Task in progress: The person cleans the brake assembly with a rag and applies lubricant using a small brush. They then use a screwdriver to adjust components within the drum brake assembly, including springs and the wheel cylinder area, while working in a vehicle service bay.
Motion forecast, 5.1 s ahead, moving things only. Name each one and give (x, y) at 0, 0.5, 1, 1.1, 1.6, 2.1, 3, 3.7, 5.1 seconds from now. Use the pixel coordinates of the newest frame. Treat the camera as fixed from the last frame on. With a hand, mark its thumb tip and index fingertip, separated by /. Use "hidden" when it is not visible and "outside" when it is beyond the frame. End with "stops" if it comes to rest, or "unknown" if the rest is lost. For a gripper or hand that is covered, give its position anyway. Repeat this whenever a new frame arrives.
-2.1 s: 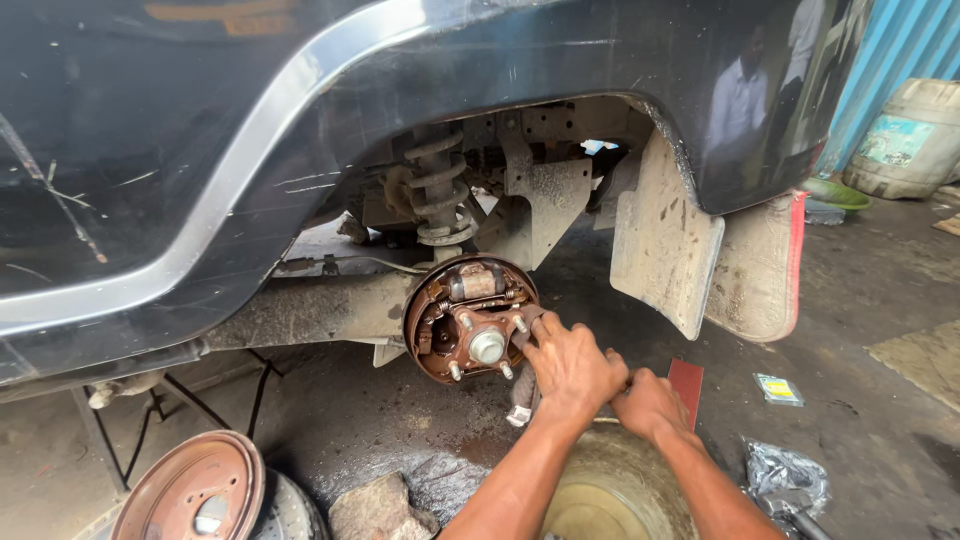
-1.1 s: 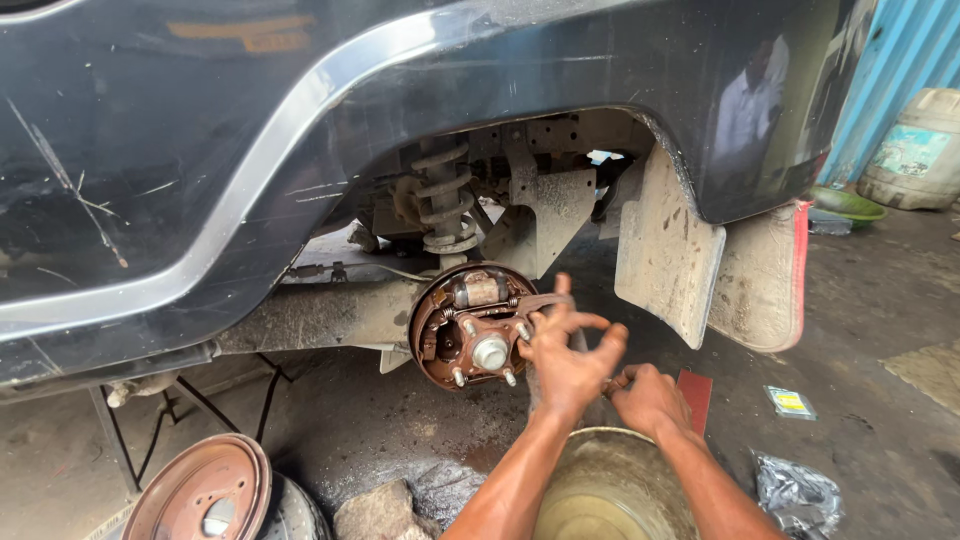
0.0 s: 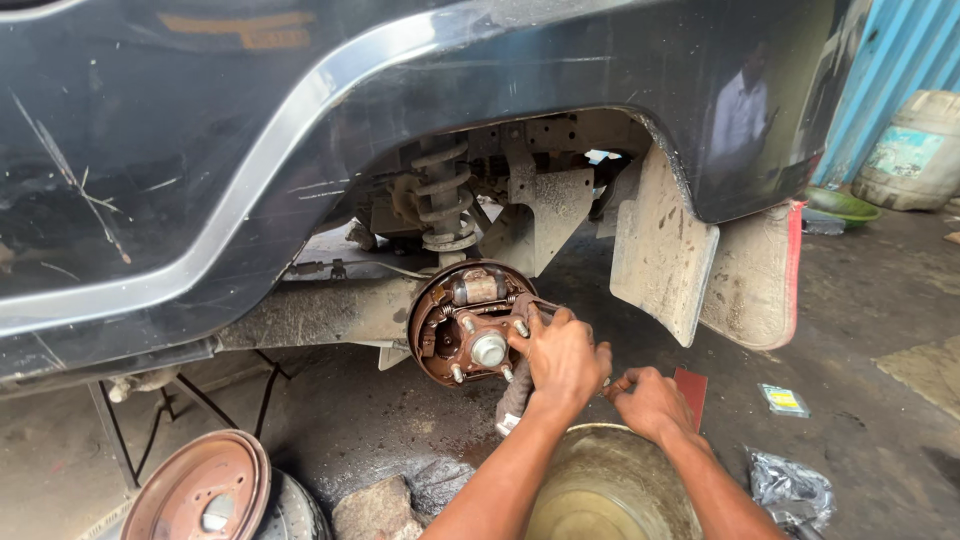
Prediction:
grey-brown rag: (516, 390) (519, 387) (523, 373) (532, 318) (552, 403) (447, 477) (421, 481) (451, 447) (407, 442)
small green-handled screwdriver: (607, 390) (618, 382) (615, 385) (612, 386) (593, 392) (479, 385) (476, 417) hidden hidden
left hand: (603, 356)/(583, 352) (604, 375)/(570, 354) (591, 374)/(576, 357) (586, 389)/(564, 369) (565, 442)/(564, 386) (443, 455)/(455, 393) (419, 441)/(441, 387) (438, 477)/(467, 388) (400, 394)/(430, 354)
right hand: (608, 390)/(613, 392) (613, 392)/(613, 386) (617, 389)/(627, 396) (606, 387)/(617, 391) (574, 403)/(571, 398) (475, 394)/(474, 392) (457, 414)/(461, 396) (478, 405)/(475, 404) (425, 405)/(419, 412)

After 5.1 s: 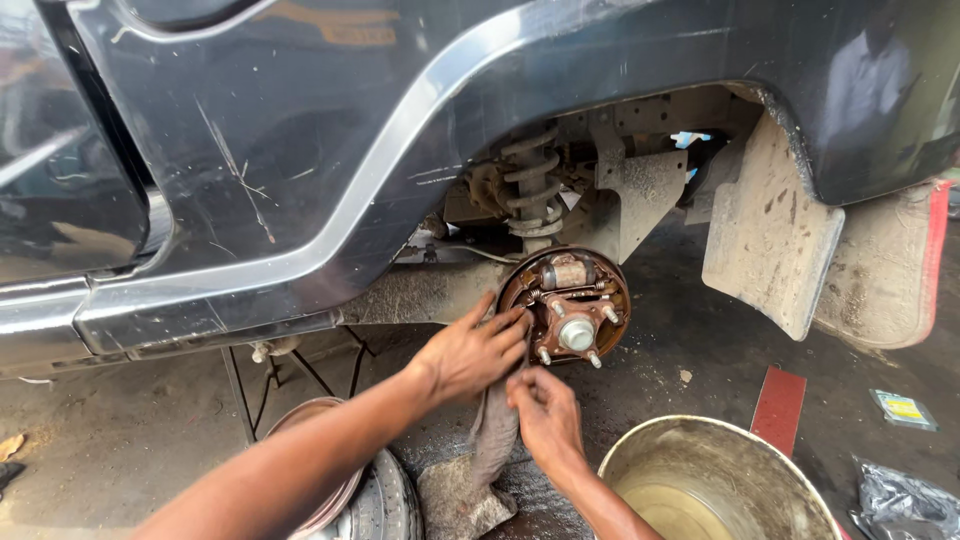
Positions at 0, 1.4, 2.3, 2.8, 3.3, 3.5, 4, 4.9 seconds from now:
grey-brown rag: (497, 423) (487, 394) (490, 349) (483, 376) (489, 375) (497, 373) (495, 349) (555, 286)
small green-handled screwdriver: hidden (511, 336) (495, 354) (516, 324) (495, 319) (514, 329) (516, 303) (632, 253)
left hand: (490, 376)/(519, 339) (469, 311)/(473, 301) (454, 305)/(451, 285) (445, 309)/(430, 274) (435, 315)/(420, 282) (437, 313)/(421, 279) (457, 305)/(445, 272) (469, 294)/(461, 264)
right hand: (514, 389)/(507, 396) (488, 336)/(509, 308) (506, 362)/(524, 313) (513, 332)/(519, 309) (525, 333)/(533, 297) (530, 341)/(543, 324) (519, 310)/(530, 263) (622, 264)/(628, 254)

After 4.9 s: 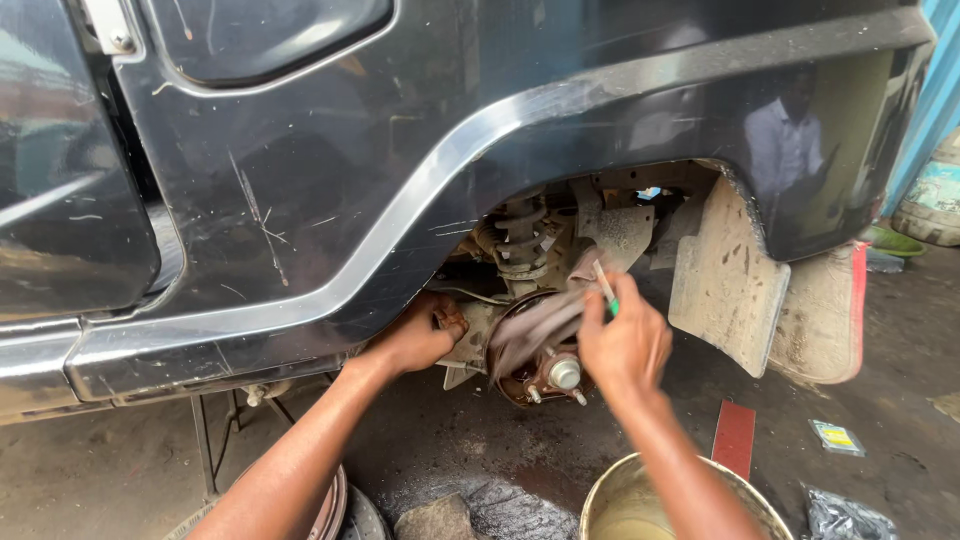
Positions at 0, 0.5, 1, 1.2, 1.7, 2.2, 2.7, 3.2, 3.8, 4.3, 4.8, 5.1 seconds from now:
grey-brown rag: (540, 322) (516, 325) (555, 332) (575, 320) (564, 321) (589, 309) (506, 304) (546, 297) (456, 420) (476, 302) (485, 321) (495, 306)
small green-handled screwdriver: (607, 293) (551, 298) (580, 293) (590, 284) (581, 296) (623, 286) (496, 297) (570, 289) hidden hidden (564, 271) (605, 284)
left hand: (460, 331)/(448, 302) (465, 329)/(463, 316) (530, 326)/(543, 296) (559, 325)/(564, 294) (536, 336)/(545, 306) (550, 304)/(544, 285) (462, 270)/(453, 265) (494, 291)/(493, 286) (458, 319)/(456, 317) (461, 290)/(452, 277) (479, 302)/(473, 294) (479, 320)/(482, 292)
right hand: (600, 303)/(604, 293) (536, 300)/(534, 288) (582, 298)/(588, 284) (584, 287)/(585, 283) (562, 292)/(575, 280) (603, 292)/(606, 277) (509, 308)/(503, 299) (560, 291)/(561, 277) (480, 393)/(470, 386) (500, 293)/(482, 285) (559, 279)/(551, 287) (599, 292)/(590, 293)

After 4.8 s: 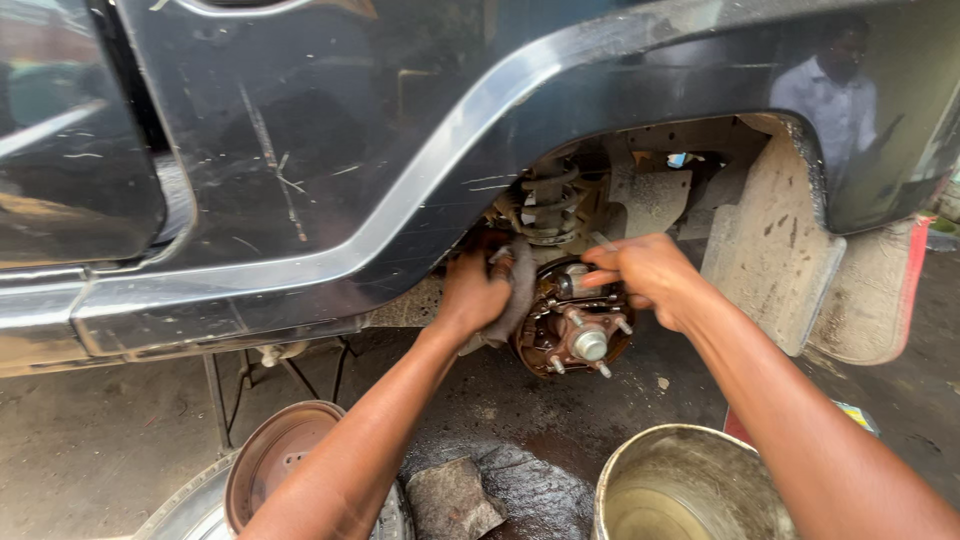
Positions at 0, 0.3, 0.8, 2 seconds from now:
grey-brown rag: (513, 293) (523, 278) (542, 281) (562, 422)
small green-handled screwdriver: (605, 243) (647, 258) (678, 265) (665, 382)
left hand: (508, 272)/(500, 264) (506, 292)/(509, 262) (525, 293)/(528, 269) (562, 387)/(579, 403)
right hand: (600, 251)/(588, 259) (640, 266)/(628, 267) (669, 270)/(656, 273) (676, 395)/(669, 393)

